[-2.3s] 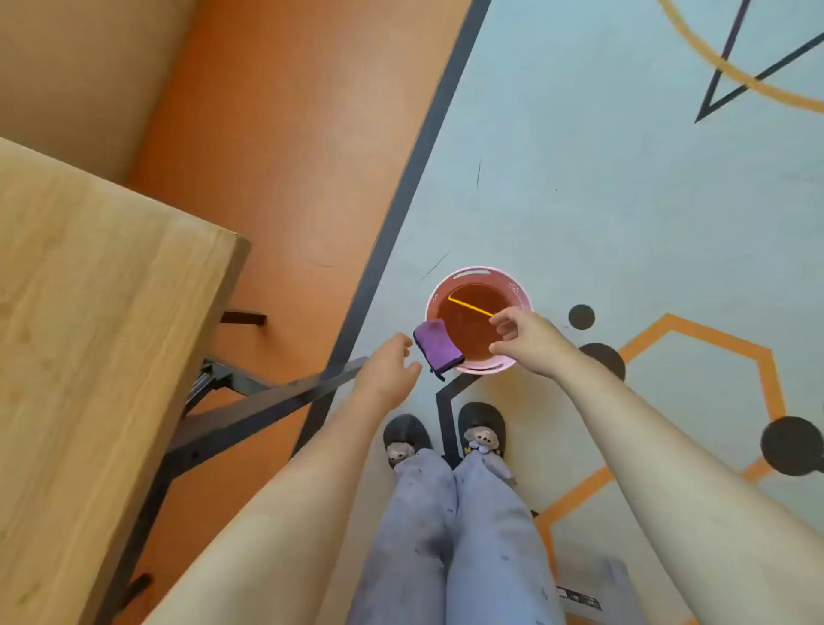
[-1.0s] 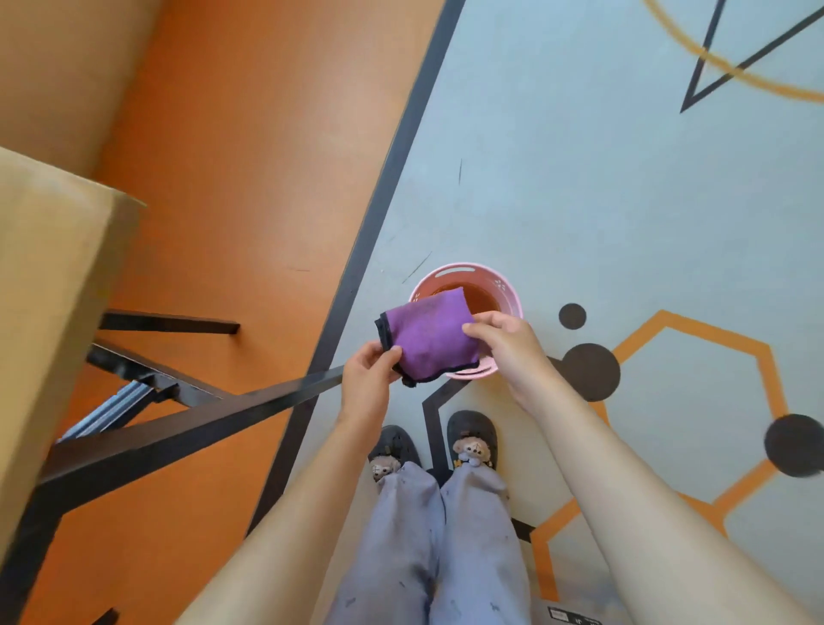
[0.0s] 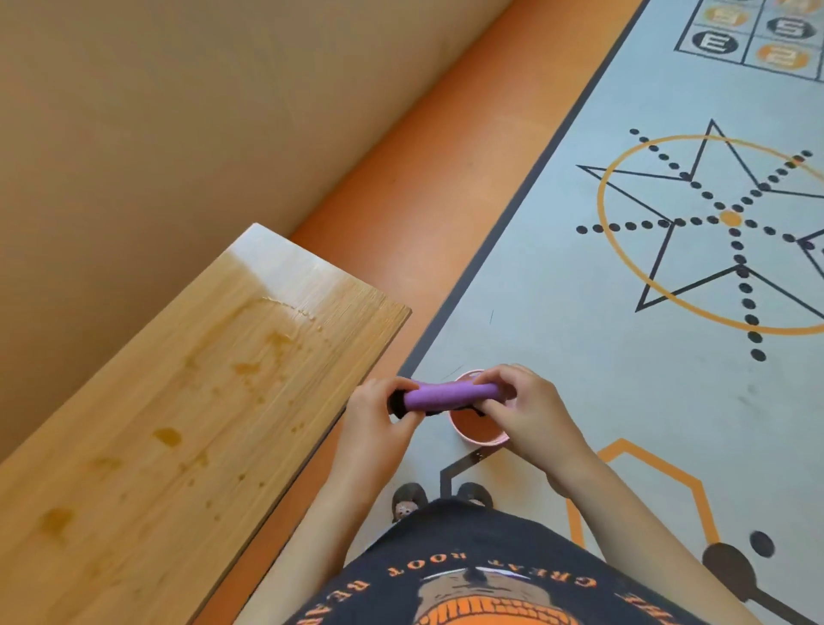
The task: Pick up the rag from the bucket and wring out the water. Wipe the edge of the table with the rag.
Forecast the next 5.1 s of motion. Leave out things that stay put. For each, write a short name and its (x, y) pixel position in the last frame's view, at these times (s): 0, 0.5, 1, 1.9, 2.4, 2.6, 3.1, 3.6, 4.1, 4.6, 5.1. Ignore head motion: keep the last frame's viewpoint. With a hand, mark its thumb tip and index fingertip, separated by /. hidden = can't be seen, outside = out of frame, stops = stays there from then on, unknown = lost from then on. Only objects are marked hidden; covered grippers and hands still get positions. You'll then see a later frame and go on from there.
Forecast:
purple rag with black trim: (448, 397) (447, 395) (448, 371) (410, 376) (428, 325) (423, 301) (381, 284) (402, 295) (412, 302) (330, 255) (309, 242)
left hand: (422, 406)/(423, 383) (424, 385)/(420, 381) (449, 366)/(434, 358) (390, 387)/(395, 373) (373, 339)/(354, 315) (379, 315)/(359, 302) (382, 321)/(361, 309) (382, 319)/(360, 306) (383, 319)/(362, 308) (287, 258)/(264, 250) (288, 259)/(265, 254)
right hand: (478, 398)/(472, 385) (454, 373)/(465, 380) (453, 362)/(459, 365) (406, 371)/(412, 371) (427, 318)/(428, 313) (421, 295)/(420, 291) (375, 278)/(375, 280) (394, 292)/(393, 291) (405, 296)/(406, 302) (322, 250)/(321, 249) (300, 239)/(299, 237)

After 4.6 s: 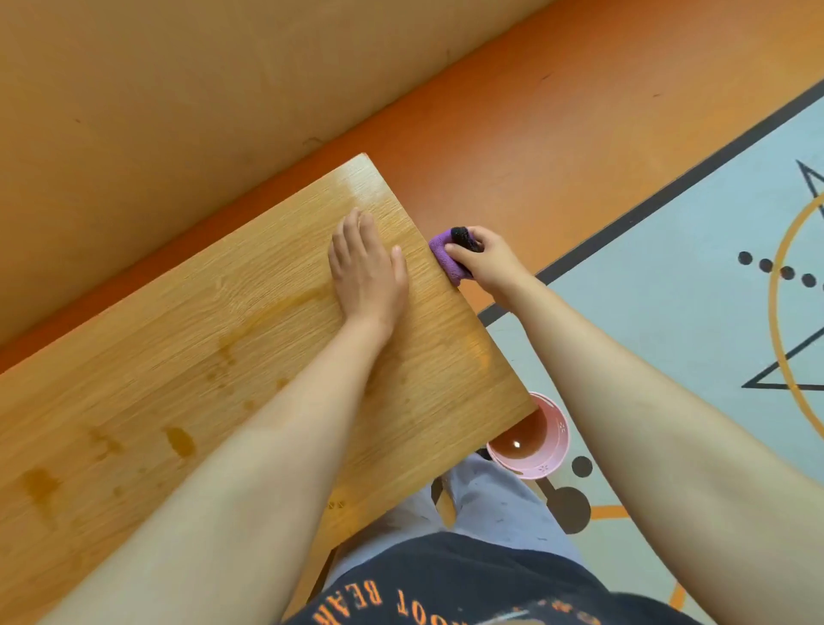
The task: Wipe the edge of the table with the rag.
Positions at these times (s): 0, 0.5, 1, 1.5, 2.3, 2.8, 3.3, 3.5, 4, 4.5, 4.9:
purple rag with black trim: (453, 254) (430, 219) (451, 253) (425, 214) (402, 180) (473, 283) (537, 376) (556, 396) (477, 465) (533, 427) (437, 487)
left hand: (394, 247)/(365, 216) (393, 240)/(363, 213) (395, 239)/(364, 212) (371, 212)/(339, 169) (345, 197)/(317, 187) (346, 195)/(314, 180) (348, 335)/(317, 298) (404, 444)/(380, 397) (389, 555)/(390, 506) (387, 546)/(390, 508) (388, 545)/(389, 504)
right hand: (447, 248)/(445, 242) (422, 216)/(421, 210) (447, 247)/(439, 245) (418, 211)/(413, 208) (396, 175)/(393, 175) (467, 278)/(463, 277) (530, 369)/(531, 371) (551, 389)/(554, 388) (476, 462)/(485, 467) (530, 425)/(543, 427) (434, 485)/(442, 472)

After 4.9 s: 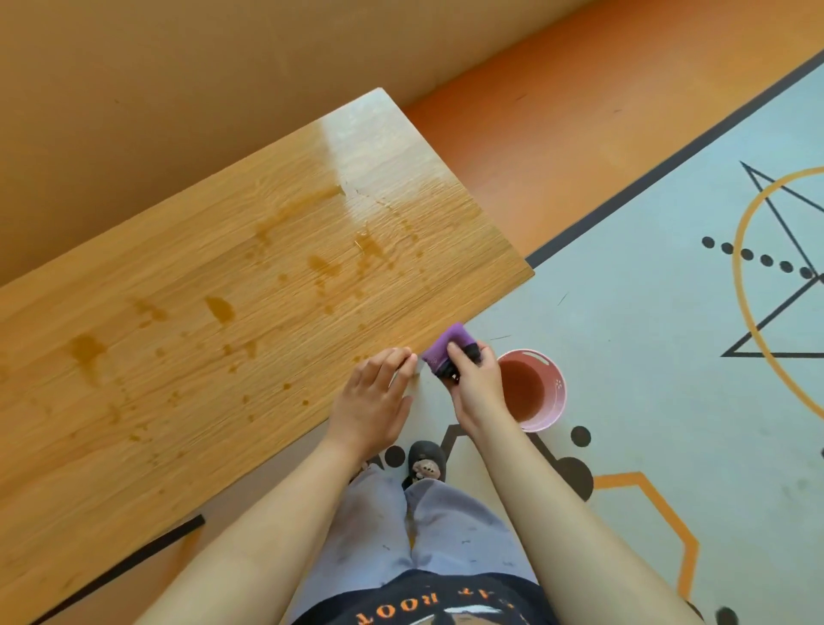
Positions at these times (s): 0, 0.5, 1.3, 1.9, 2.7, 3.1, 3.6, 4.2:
purple rag with black trim: (451, 352) (509, 308) (415, 372) (424, 368) (302, 455) (228, 507) (209, 525) (166, 539)
left hand: (409, 397)/(409, 357) (397, 399)/(409, 356) (312, 486)/(258, 437) (309, 496)/(255, 440) (186, 573)/(152, 517) (182, 581)/(154, 516) (179, 570)/(152, 514) (174, 546)/(189, 526)
right hand: (448, 347)/(454, 341) (506, 306)/(510, 302) (412, 369)/(417, 363) (420, 364)/(428, 363) (299, 454)/(301, 439) (225, 507)/(232, 484) (207, 522)/(205, 511) (162, 533)/(162, 536)

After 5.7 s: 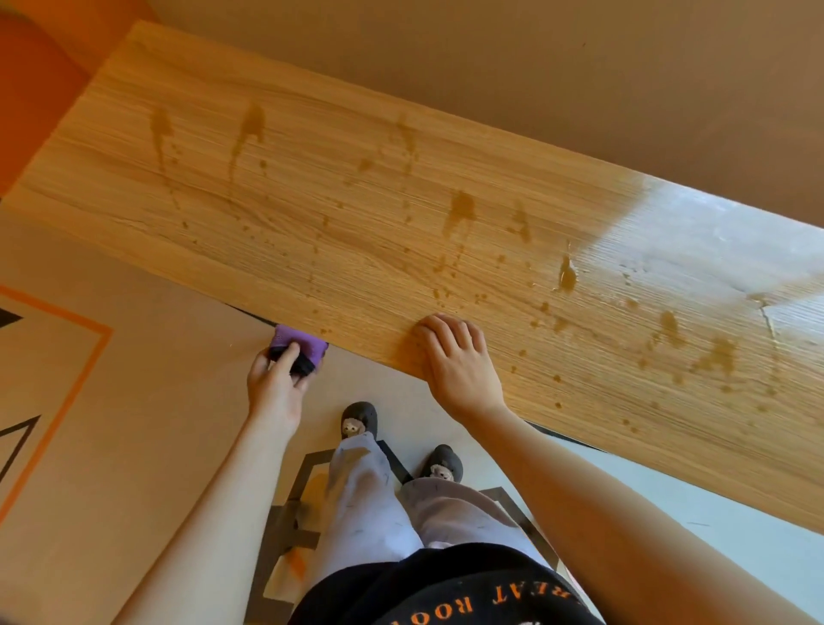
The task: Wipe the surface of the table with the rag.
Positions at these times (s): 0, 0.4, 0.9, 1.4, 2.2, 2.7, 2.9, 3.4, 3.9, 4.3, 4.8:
purple rag with black trim: (297, 349) (331, 364) (296, 352) (235, 326) (165, 296) (148, 294) (85, 266) (66, 257) (28, 244) outside (21, 162)
left hand: (294, 349)/(289, 341) (328, 360)/(324, 351) (294, 347)/(293, 339) (232, 321)/(227, 316) (167, 290)/(157, 284) (151, 285)/(142, 282) (81, 256)/(85, 258) (66, 250)/(65, 248) (33, 236)/(18, 235) outside (25, 152)/(30, 144)
right hand: (429, 356)/(425, 328) (427, 356)/(425, 329) (294, 304)/(290, 280) (247, 286)/(248, 264) (241, 285)/(251, 267) (241, 285)/(251, 264) (225, 278)/(241, 259) (104, 221)/(108, 200) stops

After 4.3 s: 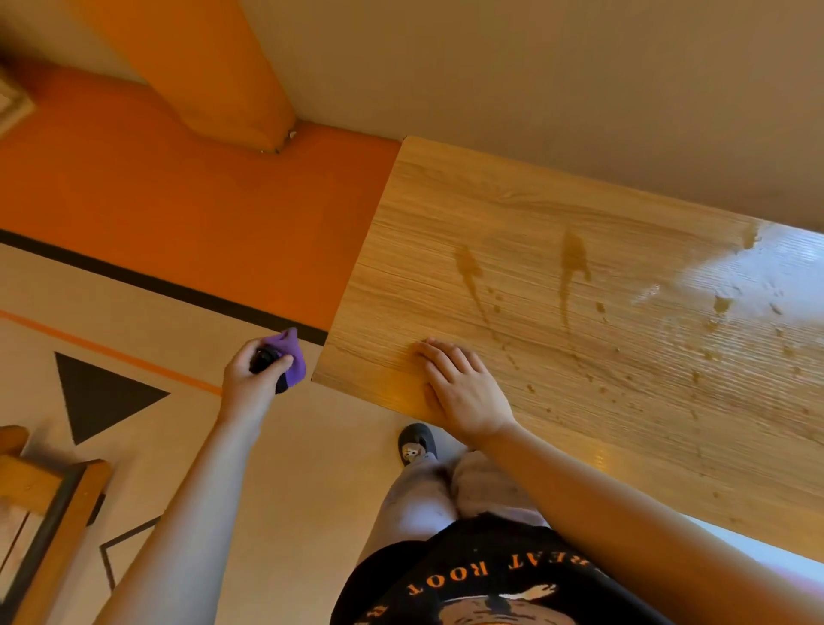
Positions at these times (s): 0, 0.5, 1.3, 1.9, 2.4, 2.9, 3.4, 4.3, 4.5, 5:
purple rag with black trim: (281, 360) (318, 317) (333, 294) (351, 232) (386, 154) (384, 138) (364, 197) (447, 164) (452, 122) (420, 129)
left hand: (287, 355)/(283, 340) (326, 308)/(319, 292) (343, 286)/(341, 274) (365, 230)/(365, 220) (398, 151)/(395, 141) (393, 132)/(387, 121) (370, 191)/(346, 198) (408, 191)/(403, 178) (415, 202)/(410, 187) (417, 202)/(411, 184)
right hand: (426, 384)/(422, 358) (425, 384)/(418, 358) (387, 281)/(406, 257) (386, 283)/(404, 257) (381, 284)/(404, 256) (381, 281)/(403, 255) (385, 194)/(388, 181) (443, 165)/(454, 151) (452, 124)/(458, 119) (416, 120)/(411, 116)

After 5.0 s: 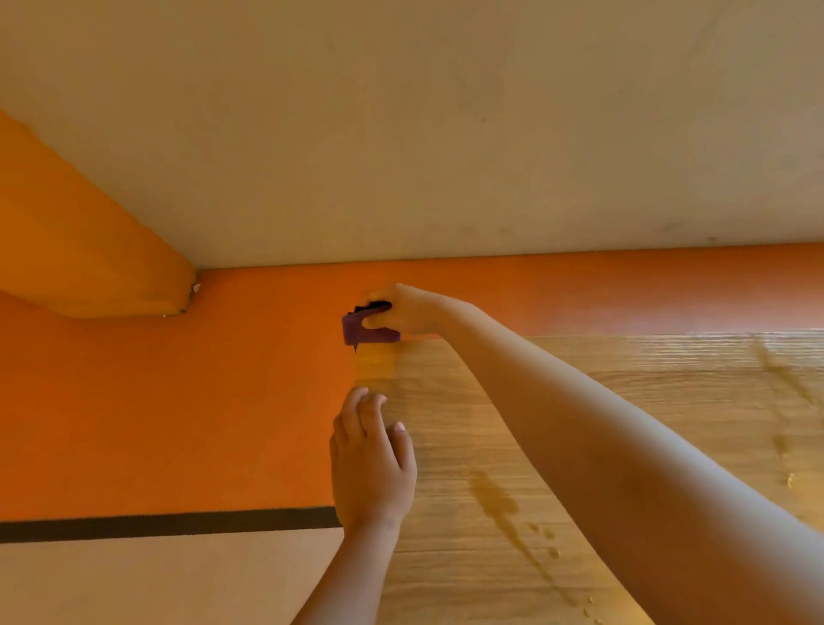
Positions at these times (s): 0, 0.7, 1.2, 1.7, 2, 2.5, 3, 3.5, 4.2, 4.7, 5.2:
purple rag with black trim: (369, 325) (493, 320) (545, 319) (491, 321) (599, 317) (541, 320) (738, 318) (762, 316) outside (754, 314) (795, 314)
left hand: (397, 423)/(382, 401) (395, 421)/(383, 401) (398, 421)/(386, 403) (402, 418)/(382, 401) (405, 418)/(384, 403) (406, 419)/(385, 401) (673, 341)/(656, 318) (730, 341)/(701, 338) (725, 340)/(697, 340) (723, 339)/(699, 337) (734, 338)/(699, 341)
right hand: (363, 321)/(354, 310) (480, 325)/(476, 318) (539, 326)/(529, 313) (481, 326)/(471, 312) (591, 321)/(587, 316) (534, 324)/(529, 315) (726, 322)/(726, 314) (761, 318)/(745, 305) (821, 318)/(810, 305) (750, 315)/(734, 303) (800, 317)/(775, 298)

